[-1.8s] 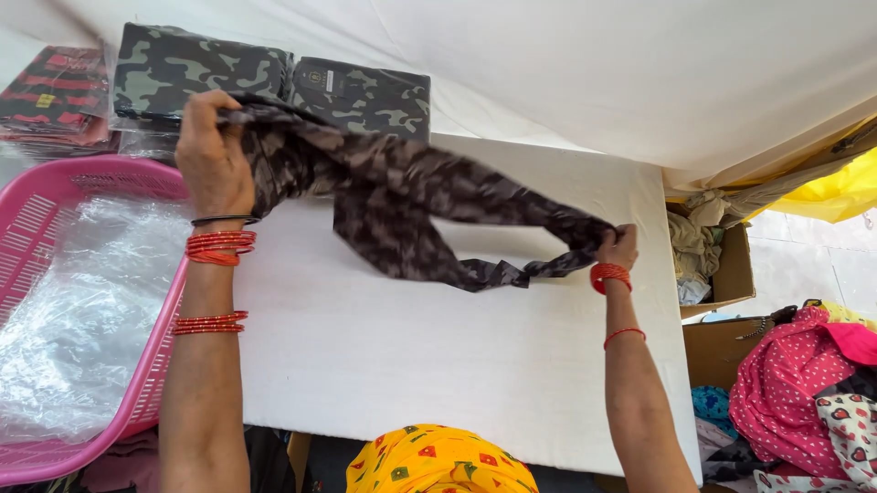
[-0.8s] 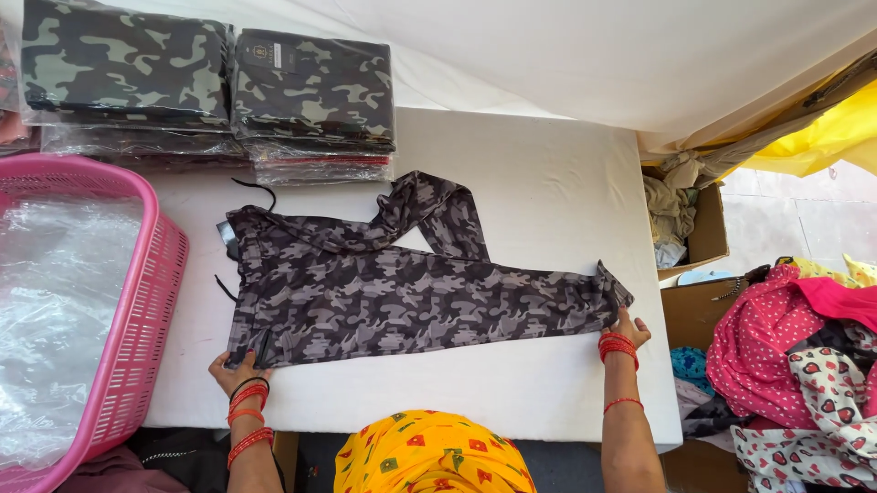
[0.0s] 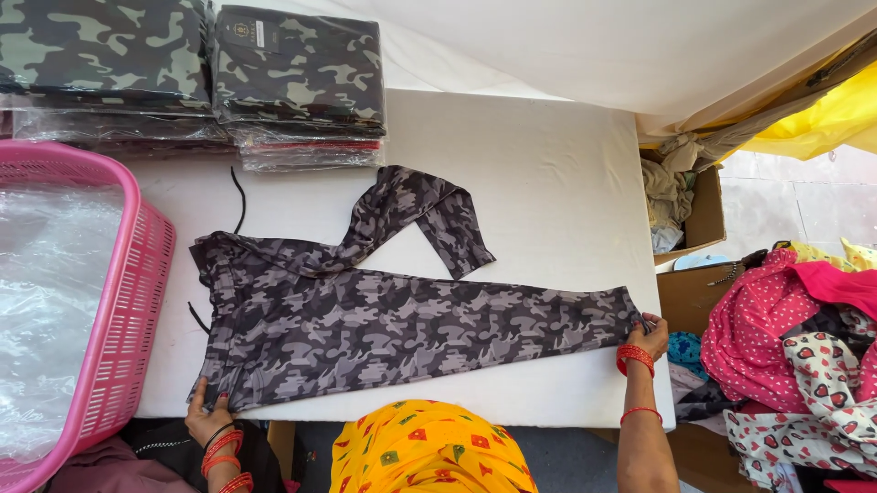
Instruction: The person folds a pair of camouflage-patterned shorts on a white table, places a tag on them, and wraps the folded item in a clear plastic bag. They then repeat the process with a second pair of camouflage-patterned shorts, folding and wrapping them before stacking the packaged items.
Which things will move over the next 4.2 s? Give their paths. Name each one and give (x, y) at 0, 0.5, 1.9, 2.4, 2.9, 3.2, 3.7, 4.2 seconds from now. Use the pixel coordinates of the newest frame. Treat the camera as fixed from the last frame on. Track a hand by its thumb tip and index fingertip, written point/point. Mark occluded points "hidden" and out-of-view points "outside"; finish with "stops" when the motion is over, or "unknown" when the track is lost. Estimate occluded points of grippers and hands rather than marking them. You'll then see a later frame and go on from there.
left hand: (226, 396)/(204, 378) (354, 334)/(337, 310) (406, 348)/(396, 315) (275, 327)/(260, 305) (263, 329)/(243, 308) (307, 320)/(283, 299) (281, 344)/(262, 323) (258, 270)/(274, 237)
right hand: (636, 322)/(645, 316) (460, 326)/(475, 294) (615, 291)/(635, 289) (550, 302)/(583, 287) (574, 301)/(609, 291) (533, 305)/(568, 292) (599, 306)/(619, 286) (495, 237)/(507, 222)

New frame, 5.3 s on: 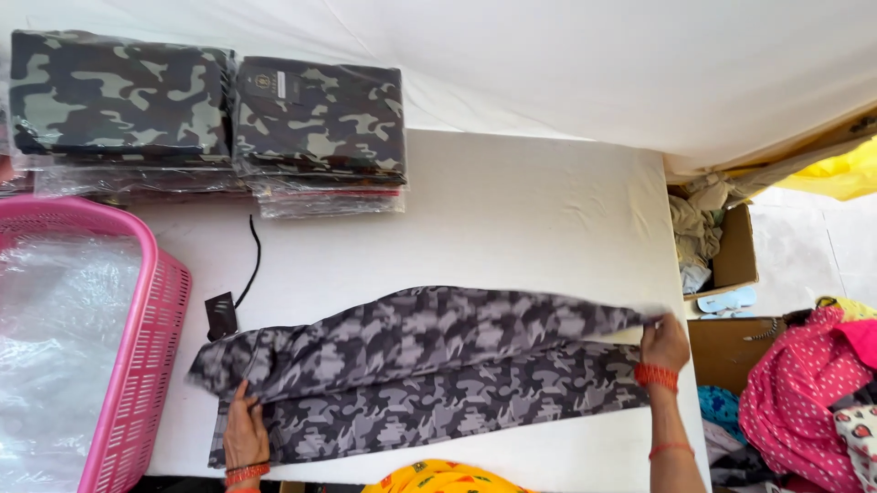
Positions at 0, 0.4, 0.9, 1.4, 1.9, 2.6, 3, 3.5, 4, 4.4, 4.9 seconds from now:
grey camouflage pants: (418, 359) (426, 383) (422, 385) (426, 386) (428, 391) (430, 386) (435, 385) (438, 380) (441, 377) (437, 379) (434, 381)
left hand: (255, 404)/(247, 383) (251, 420)/(238, 410) (214, 417)/(190, 426) (238, 445)/(226, 435) (249, 457)/(230, 447) (395, 361)/(389, 336) (351, 334)/(341, 317) (354, 336)/(353, 323) (381, 392)/(361, 366) (269, 399)/(264, 390) (300, 378)/(273, 357)
right hand: (651, 322)/(653, 319) (650, 384)/(649, 373) (662, 364)/(674, 355) (664, 385)/(670, 380) (664, 395)/(677, 387) (541, 362)/(560, 331) (636, 351)/(649, 327) (639, 354)/(650, 343) (512, 377)/(526, 342) (643, 360)/(677, 349) (604, 370)/(636, 352)

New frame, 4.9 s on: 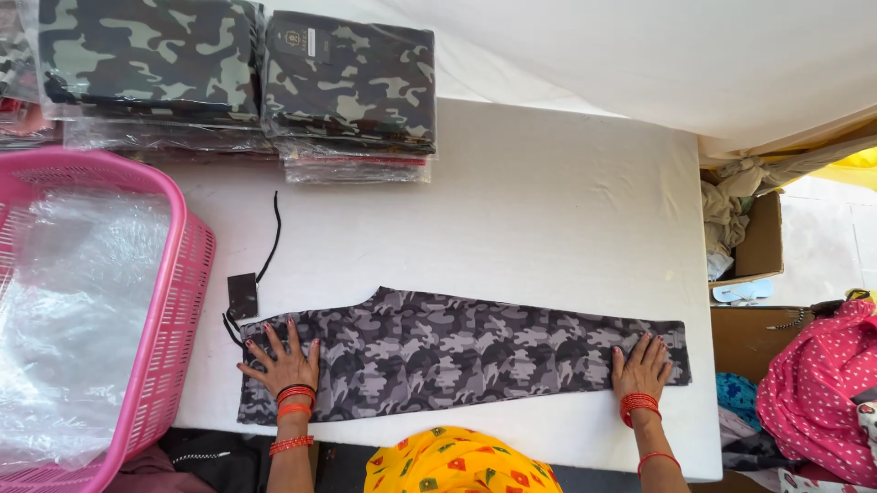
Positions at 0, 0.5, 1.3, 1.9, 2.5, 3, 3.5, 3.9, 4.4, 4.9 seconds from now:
grey camouflage pants: (449, 352) (441, 357) (440, 359) (439, 361) (438, 367) (448, 357) (444, 357) (451, 355) (443, 353) (395, 372)
left hand: (317, 343)/(291, 322) (382, 305)/(376, 274) (377, 314)/(384, 307) (392, 324)/(392, 319) (421, 333)/(419, 304) (417, 331)/(407, 303) (414, 334)/(402, 304) (430, 333)/(411, 302) (434, 361)/(421, 330) (402, 335)/(432, 332)
right hand: (618, 349)/(652, 334) (528, 384)/(538, 356) (528, 386)/(535, 359) (527, 385)/(534, 358) (421, 350)/(428, 315) (583, 312)/(599, 286) (644, 315)/(668, 297) (663, 336)/(697, 332) (651, 345)/(677, 350) (478, 366)/(489, 353)

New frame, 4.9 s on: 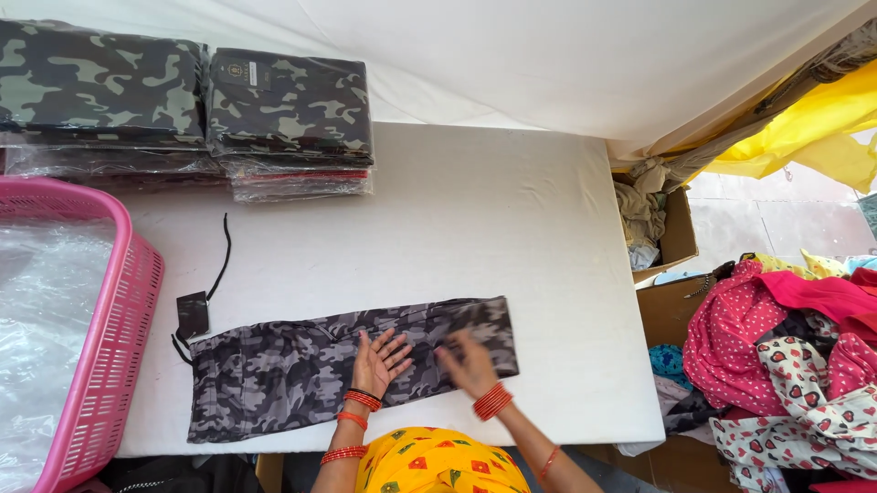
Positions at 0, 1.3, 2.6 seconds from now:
left hand: (365, 334)/(394, 331) (350, 343)/(340, 317) (387, 338)/(373, 318)
right hand: (439, 352)/(448, 340) (461, 391)/(462, 355) (485, 329)/(488, 331)

